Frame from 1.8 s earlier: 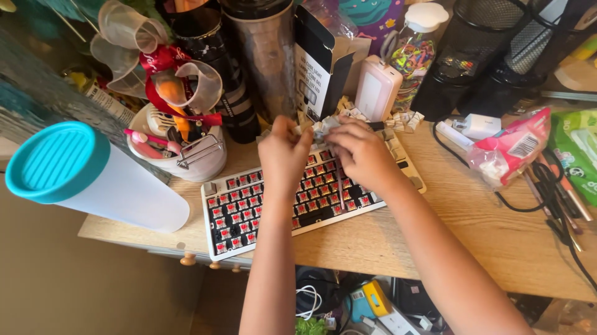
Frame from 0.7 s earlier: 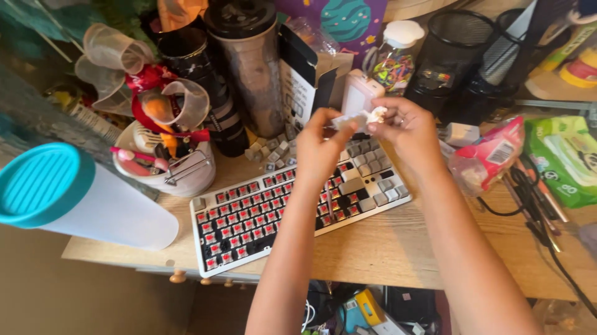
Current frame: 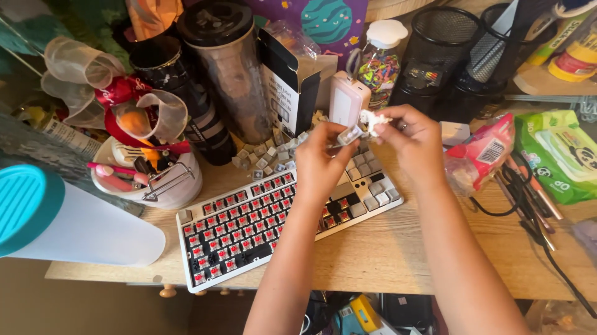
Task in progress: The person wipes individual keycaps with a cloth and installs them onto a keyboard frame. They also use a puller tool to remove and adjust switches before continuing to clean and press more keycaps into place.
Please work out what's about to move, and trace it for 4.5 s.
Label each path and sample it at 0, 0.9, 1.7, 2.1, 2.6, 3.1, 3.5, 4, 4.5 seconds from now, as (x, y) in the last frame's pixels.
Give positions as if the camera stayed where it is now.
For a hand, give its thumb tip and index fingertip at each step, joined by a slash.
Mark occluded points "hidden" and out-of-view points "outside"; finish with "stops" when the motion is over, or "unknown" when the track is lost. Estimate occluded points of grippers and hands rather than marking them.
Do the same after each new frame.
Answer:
crumpled white wipe: (374, 121) (357, 139) (340, 145) (339, 145) (377, 119) (370, 124) (365, 129) (381, 121) (369, 127)
wide grey keycap: (350, 136) (341, 134) (332, 137) (334, 133) (347, 134) (358, 141) (354, 139) (353, 138) (362, 146)
left hand: (354, 140)/(344, 133) (336, 123)/(342, 131) (332, 132)/(338, 136) (325, 122)/(345, 129) (332, 120)/(349, 122) (363, 144)/(357, 134) (355, 143)/(354, 132) (360, 143)/(349, 135) (368, 154)/(357, 147)
right hand: (375, 125)/(376, 114) (357, 142)/(356, 133) (344, 146)/(345, 139) (344, 150)/(345, 142) (380, 118)/(381, 112) (370, 123)/(372, 116) (368, 129)/(368, 123) (384, 117)/(385, 111) (368, 128)/(370, 122)

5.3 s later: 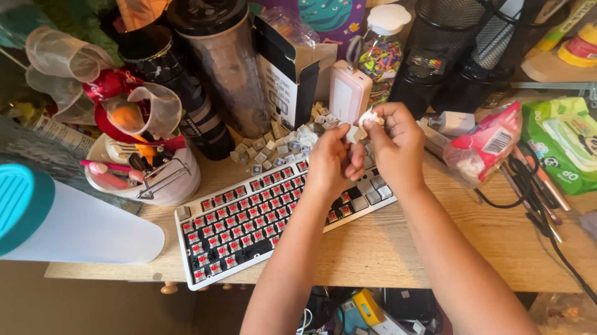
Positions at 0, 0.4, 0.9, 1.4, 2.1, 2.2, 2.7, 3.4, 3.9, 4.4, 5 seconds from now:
crumpled white wipe: (370, 118) (357, 131) (348, 137) (345, 142) (355, 150) (352, 149) (351, 168) (356, 171) (360, 174) (304, 156) (269, 164)
wide grey keycap: (355, 134) (345, 140) hidden hidden hidden hidden hidden hidden hidden hidden hidden
black keycap puller: hidden hidden hidden hidden (343, 133) (343, 133) (343, 133) (364, 131) (380, 117) (362, 123) (341, 139)
left hand: (341, 127)/(354, 134) (339, 125)/(352, 138) (335, 128)/(353, 136) (302, 135)/(295, 146) (302, 166)/(288, 155) (304, 166)/(287, 158) (306, 161)/(291, 150) (342, 142)/(343, 137) (355, 172)/(350, 162) (294, 154)/(293, 150) (337, 170)/(325, 160)
right hand: (367, 116)/(370, 115) (358, 129)/(360, 125) (351, 138)/(351, 128) (340, 143)/(340, 135) (338, 153)/(348, 148) (333, 152)/(344, 148) (359, 128)/(352, 123) (373, 144)/(370, 126) (362, 128)/(359, 122) (348, 139)/(343, 135) (333, 151)/(338, 145)

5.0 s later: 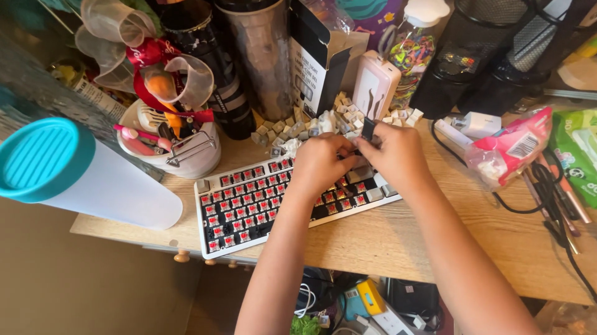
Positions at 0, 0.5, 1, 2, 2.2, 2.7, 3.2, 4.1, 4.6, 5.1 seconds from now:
crumpled white wipe: (326, 122) (326, 122) (326, 122) (326, 122) (326, 122) (326, 122) (326, 122) (326, 122) (317, 129) (309, 136)
black keycap puller: (368, 129) (370, 139) (374, 137) (372, 134) (369, 136) (363, 139) (360, 137) (378, 130) (398, 112) (372, 133)
small cream keycap: hidden hidden hidden hidden hidden hidden hidden (350, 144) (341, 138) (330, 135)
left hand: (361, 160)/(349, 149) (359, 165)/(352, 157) (368, 171)/(349, 160) (354, 163)/(347, 157) (353, 165)/(347, 159) (354, 164)/(348, 158) (355, 168)/(345, 158) (352, 151)/(348, 138) (346, 138)/(348, 125) (338, 144)/(335, 122)
right hand: (358, 140)/(364, 135) (359, 146)/(373, 141) (361, 143)/(372, 145) (359, 150)/(377, 149) (358, 147)/(376, 152) (360, 145)/(370, 146) (358, 143)/(367, 142) (361, 132)/(372, 135) (380, 116)/(383, 112) (377, 145)/(383, 125)

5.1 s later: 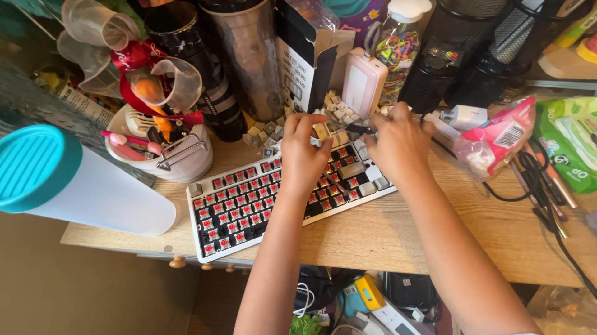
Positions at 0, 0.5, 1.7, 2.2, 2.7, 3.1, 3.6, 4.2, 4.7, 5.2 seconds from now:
crumpled white wipe: (300, 134) (292, 141) (319, 109) (353, 122) (355, 125) (366, 110) (348, 118) (346, 122) (333, 125) (355, 109)
black keycap puller: (361, 128) (351, 120) hidden hidden hidden hidden hidden hidden hidden hidden
small cream keycap: (320, 131) (258, 131) (306, 115) (344, 106) (339, 111) (336, 116) (335, 121) (333, 122) (334, 119) (336, 115)
left hand: (328, 140)/(324, 118) (268, 135)/(249, 119) (314, 122)/(302, 105) (356, 136)/(354, 121) (355, 140)/(355, 123) (345, 117)/(342, 110) (340, 125)/(333, 129) (338, 126)/(335, 131) (332, 127)/(331, 133) (340, 118)/(337, 111)
right hand: (367, 141)/(372, 121) (304, 153)/(290, 139) (324, 123)/(322, 115) (353, 117)/(350, 108) (354, 120)/(351, 110) (361, 112)/(363, 98) (349, 121)/(349, 113) (344, 123)/(344, 119) (336, 129)/(333, 126) (357, 111)/(356, 95)

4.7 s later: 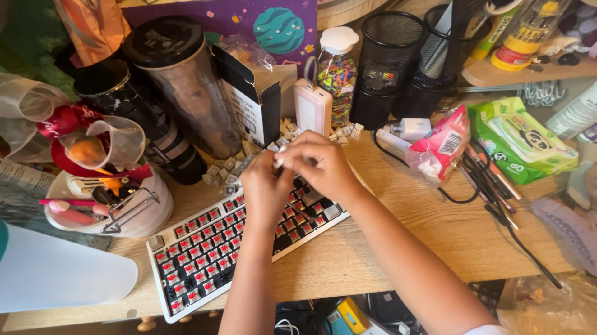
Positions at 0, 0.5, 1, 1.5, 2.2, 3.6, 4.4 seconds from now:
crumpled white wipe: (281, 158) (299, 140) (300, 140) (293, 149) (307, 147) (306, 140) (293, 153)
small cream keycap: (282, 152) (283, 148) (281, 151) (287, 151) (295, 152) (279, 149) hidden
left hand: (282, 159)/(282, 165) (287, 150)/(283, 145) (289, 154)/(281, 149) (291, 157)/(288, 151) (296, 156)/(293, 152) (286, 153)/(276, 147) (293, 158)/(289, 155)
right hand: (284, 162)/(280, 160) (301, 141)/(298, 126) (297, 147)/(297, 128) (296, 149)/(296, 146) (301, 146)/(297, 143) (306, 141)/(304, 131) (294, 152)/(295, 150)

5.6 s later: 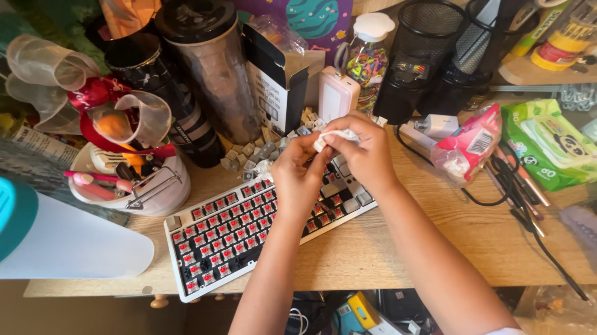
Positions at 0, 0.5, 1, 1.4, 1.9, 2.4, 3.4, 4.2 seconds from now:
crumpled white wipe: (336, 138) (338, 132) (332, 144) (334, 134) (338, 123) (327, 141) (306, 147) (311, 140)
small cream keycap: (318, 146) (317, 143) (313, 146) (308, 141) (309, 138) (313, 146) hidden hidden
small cream keycap: hidden hidden hidden hidden hidden hidden (265, 143) (291, 133)
left hand: (325, 149)/(319, 137) (329, 146)/(324, 133) (323, 147)/(323, 143) (314, 141)/(314, 133) (294, 134)/(308, 135) (303, 141)/(307, 142) (266, 146)/(259, 141) (279, 136)/(286, 131)
right hand: (326, 138)/(324, 132) (333, 129)/(329, 126) (317, 146)/(314, 140) (325, 133)/(322, 127) (336, 124)/(336, 112) (323, 140)/(323, 133) (307, 152)/(304, 142) (313, 146)/(307, 132)

